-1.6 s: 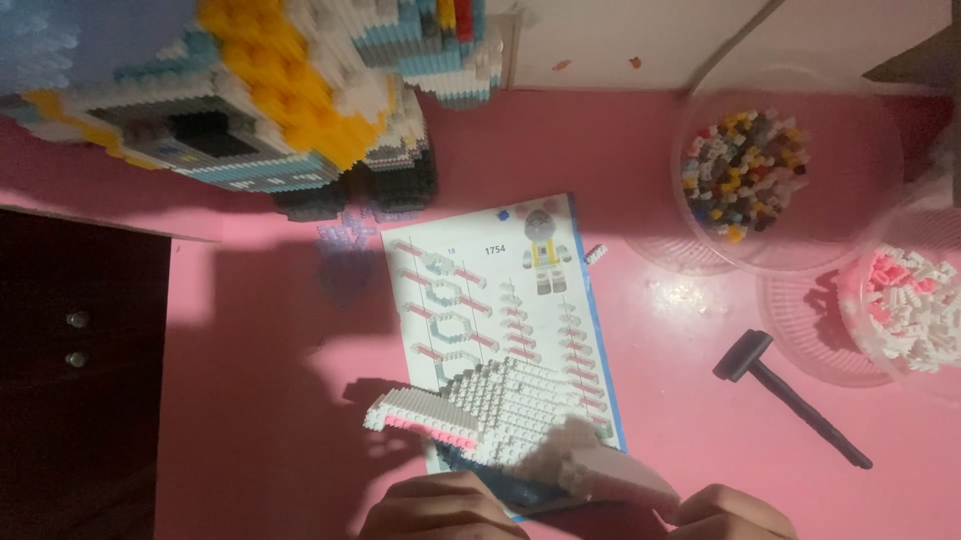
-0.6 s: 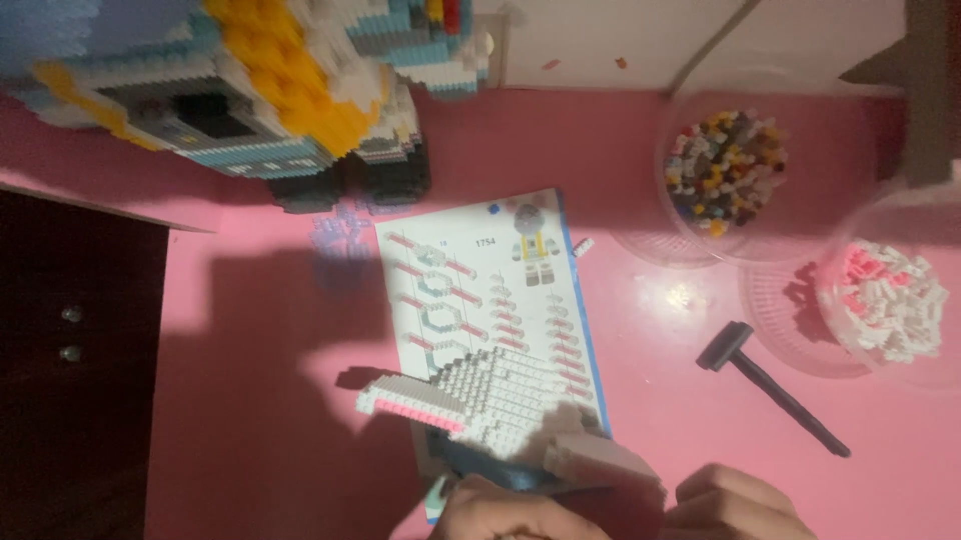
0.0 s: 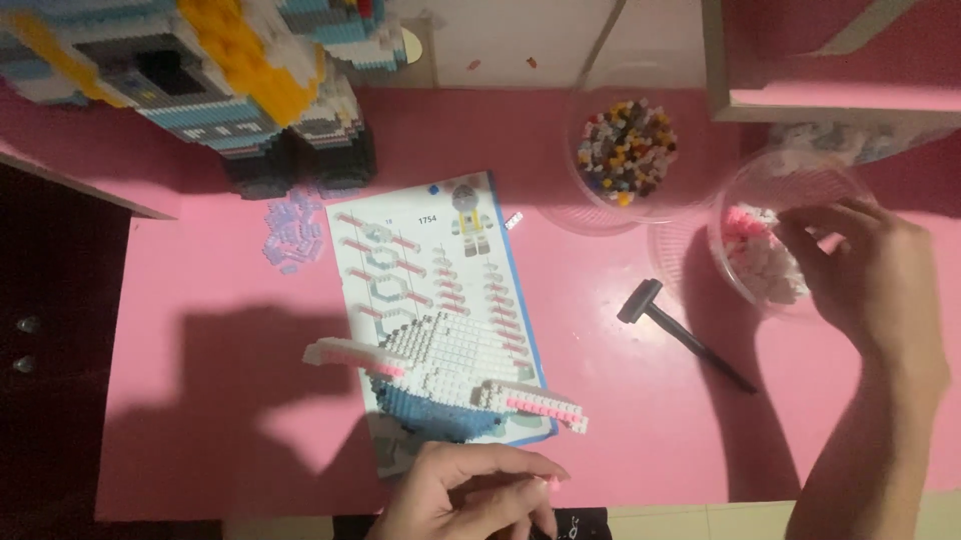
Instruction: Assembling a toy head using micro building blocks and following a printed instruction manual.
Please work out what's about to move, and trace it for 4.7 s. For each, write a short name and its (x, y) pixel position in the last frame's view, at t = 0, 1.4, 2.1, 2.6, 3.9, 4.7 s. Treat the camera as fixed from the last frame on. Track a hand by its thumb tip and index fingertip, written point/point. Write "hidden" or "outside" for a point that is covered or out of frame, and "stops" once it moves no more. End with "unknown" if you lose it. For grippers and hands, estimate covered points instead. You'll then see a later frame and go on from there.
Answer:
long pink block strip with white end: (544, 483) (507, 480) (474, 498) (474, 504) (396, 166) (411, 152)
small white brick: hidden (659, 507) (539, 505) (540, 503) (500, 168) (512, 159)
left hand: (544, 483)/(564, 484) (529, 473)/(549, 478) (516, 491)/(549, 505) (519, 493)/(537, 520) (458, 163)/(494, 168) (470, 145)/(500, 154)
right hand: (777, 231)/(776, 222) (617, 492)/(650, 528) (521, 534)/(531, 486) (521, 527)/(538, 480) (478, 213)/(503, 137) (488, 191)/(518, 125)

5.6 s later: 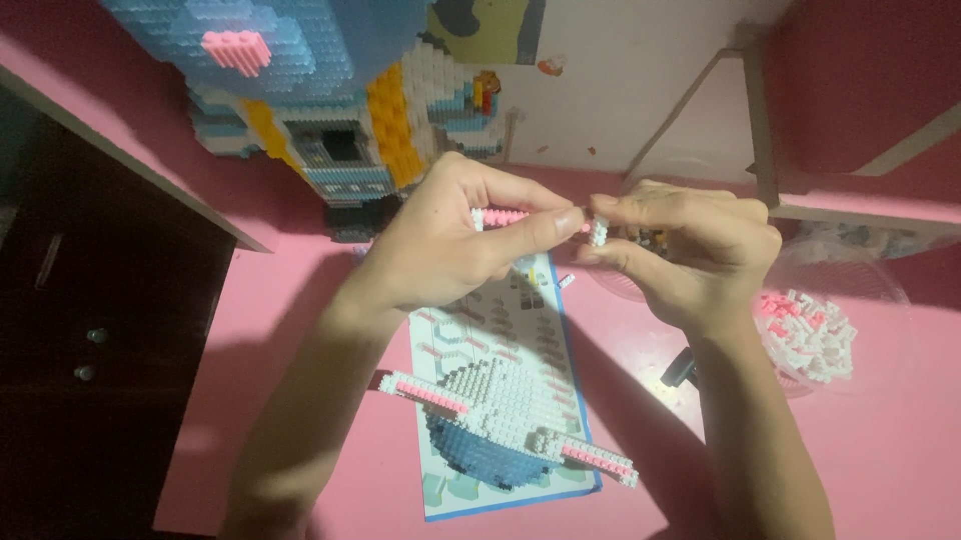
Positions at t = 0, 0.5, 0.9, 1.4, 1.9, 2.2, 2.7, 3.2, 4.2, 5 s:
long pink block strip with white end: (526, 220) (526, 220) (526, 220) (520, 224) (530, 228) (532, 221) (528, 219) (516, 208) (507, 210) (518, 206)
small white brick: (599, 233) (598, 228) (589, 223) (577, 229) hidden hidden hidden (578, 205) stops
left hand: (582, 219)/(595, 230) (580, 218)/(595, 221) (580, 214)/(591, 225) (579, 238)/(574, 242) (589, 243)/(581, 239) (597, 239)/(586, 233) (595, 230)/(579, 229) (584, 224)/(578, 217) (575, 216)/(573, 222) (568, 210)/(575, 207)
right hand: (576, 258)/(607, 204) (577, 249)/(605, 206) (569, 246)/(595, 207) (555, 249)/(574, 219) (565, 259)/(591, 228) (569, 248)/(593, 225) (568, 249)/(593, 211) (884, 298)/(914, 333) (827, 315)/(869, 306) (693, 307)/(692, 308)

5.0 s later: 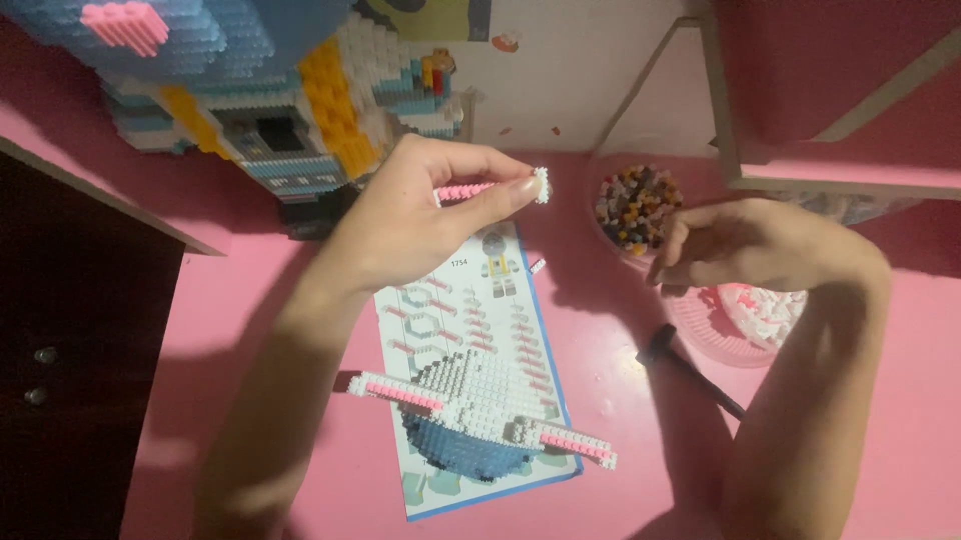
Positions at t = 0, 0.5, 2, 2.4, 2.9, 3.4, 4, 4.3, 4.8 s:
long pink block strip with white end: (480, 191) (468, 193) (498, 213) (500, 220) (495, 217) (492, 219) (482, 226) (474, 231) (465, 234)
small white brick: (541, 185) (532, 184) (551, 199) (555, 209) (554, 208) (551, 209) (550, 214) (550, 219) (539, 220)
small white brick: hidden (596, 267) hidden hidden (597, 213) (581, 213) (572, 221) (574, 224) (563, 234)
left hand: (533, 192)/(540, 189) (527, 198)/(533, 200) (566, 226)/(572, 237) (570, 239)/(579, 238) (549, 219)/(563, 234) (549, 219)/(561, 232) (547, 220)/(535, 271) (541, 224)/(546, 271) (536, 230)/(545, 269)
right hand: (665, 285)/(664, 285) (604, 284)/(582, 270) (556, 231)/(569, 196) (552, 237)/(565, 210) (590, 220)/(606, 193) (575, 226)/(586, 197) (570, 238)/(576, 206) (574, 241)/(579, 211) (561, 250)/(575, 221)

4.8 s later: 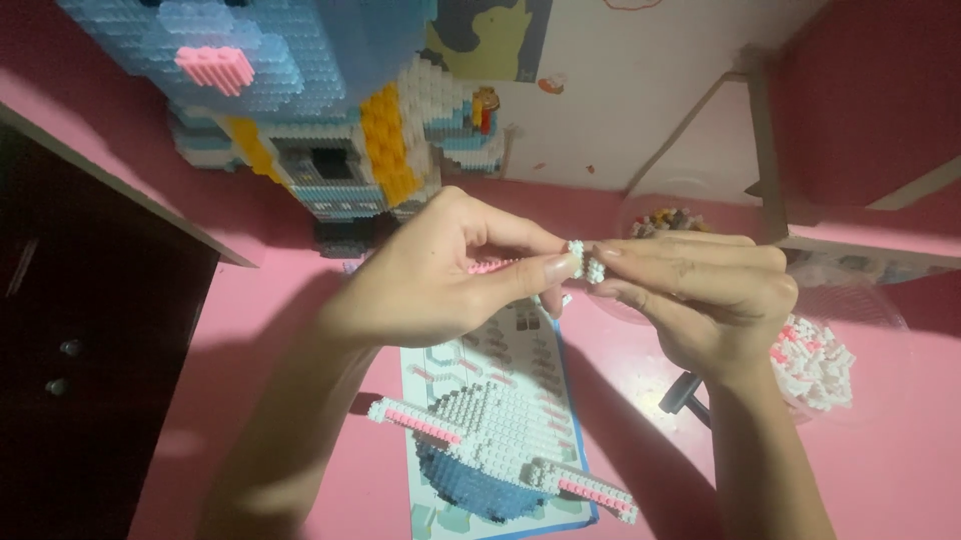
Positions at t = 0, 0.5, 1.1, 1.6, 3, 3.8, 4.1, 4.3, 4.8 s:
long pink block strip with white end: (500, 266) (502, 271) (503, 265) (505, 269) (515, 268) (582, 238) (585, 241) (599, 233) (586, 235)
small white brick: (575, 258) (576, 266) (574, 254) (579, 263) (578, 261) (642, 241) (643, 240) (652, 232) (640, 239)
small white brick: (595, 272) (593, 274) (584, 259) (589, 271) (589, 263) (653, 244) (652, 240) (660, 231) (647, 238)
left hand: (572, 268)/(577, 307) (575, 277)/(571, 314) (574, 260)/(572, 306) (577, 268)/(578, 313) (573, 269)/(564, 311) (570, 258)/(575, 262) (572, 254)/(576, 265) (565, 239)/(573, 238) (547, 231)/(545, 240)
right hand: (592, 287)/(608, 260) (590, 290)/(603, 261) (596, 256)/(592, 257) (590, 294)/(589, 252) (588, 282)/(582, 257) (640, 250)/(644, 255) (636, 251)/(633, 274) (648, 247)/(643, 257) (631, 248)/(643, 259)

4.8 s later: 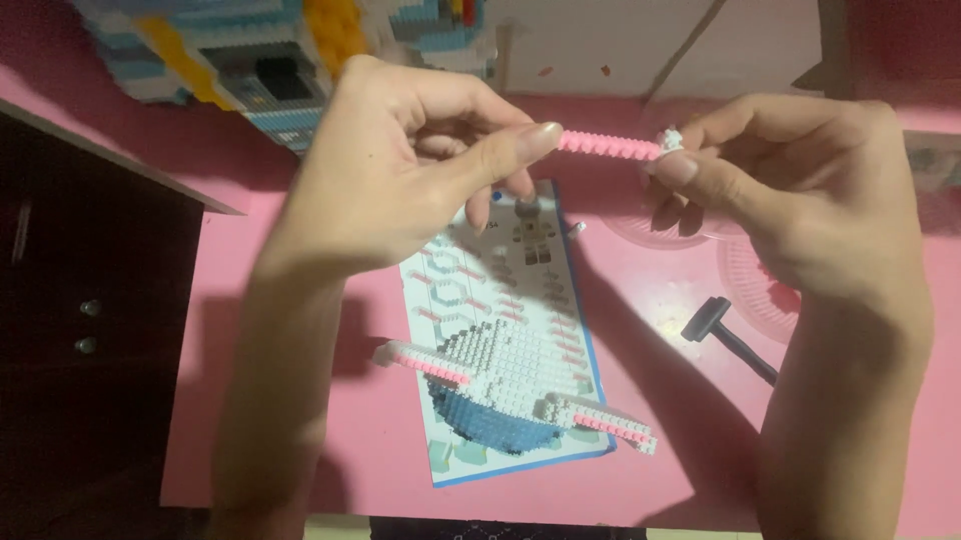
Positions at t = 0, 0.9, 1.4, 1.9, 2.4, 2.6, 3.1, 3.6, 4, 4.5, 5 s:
long pink block strip with white end: (601, 144) (601, 163) (606, 166) (608, 188) (625, 172) (621, 180) (640, 244) (613, 279) (592, 280) stops
small white brick: (668, 144) (656, 182) (656, 185) (668, 178) (680, 172) (670, 183) hidden hidden hidden hidden (623, 297)
small white brick: (677, 141) (669, 192) (667, 192) (678, 184) (688, 176) (681, 184) hidden hidden hidden hidden hidden
left hand: (550, 141)/(550, 154) (561, 153)/(557, 181) (566, 158)/(567, 182) (566, 234)/(561, 206) (579, 200)/(596, 160) (582, 201)/(598, 170) (563, 235)/(578, 212) (508, 308)/(476, 294) (515, 322)/(476, 278) (515, 329)/(473, 281) (512, 328)/(475, 291)
right hand: (656, 158)/(670, 170) (664, 151)/(661, 161) (665, 171)/(665, 172) (669, 167)/(672, 161) (670, 212)/(671, 157) (656, 243)/(650, 171) (639, 270)/(652, 288) (599, 288)/(608, 310) (579, 289)/(592, 306) (582, 290)/(591, 302) (580, 292)/(584, 301)

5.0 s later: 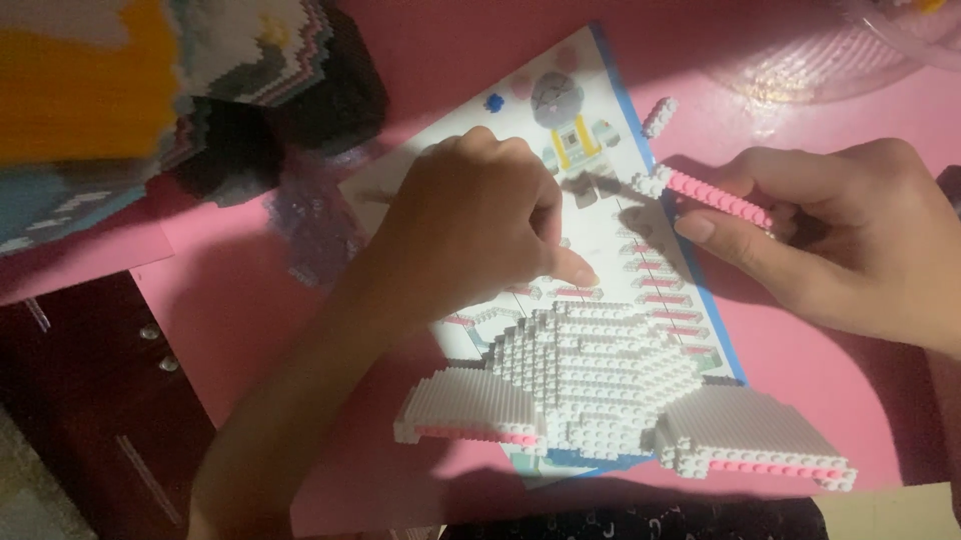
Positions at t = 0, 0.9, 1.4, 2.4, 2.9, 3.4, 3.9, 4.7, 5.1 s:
long pink block strip with white end: (718, 199) (716, 185) (687, 196) (560, 200) (563, 199) (565, 203) (564, 208) (580, 266) (569, 257)
small white brick: (781, 220) (774, 219) (744, 234) (624, 211) (629, 208) (630, 210) (630, 215) (580, 318) (574, 315)
small white brick: hidden hidden (761, 234) (639, 211) (643, 211) (644, 212) (642, 218) (582, 330) (577, 328)
left hand: (583, 290)/(514, 265) (644, 235)/(612, 235) (629, 181)/(630, 182) (505, 212)/(504, 219) (504, 211)/(503, 221) (509, 216)/(505, 226) (506, 217)/(499, 230) (568, 219)/(561, 197) (556, 270)/(535, 196)
right hand: (692, 226)/(699, 234) (701, 236)/(676, 220) (705, 288)/(668, 200) outside unknown

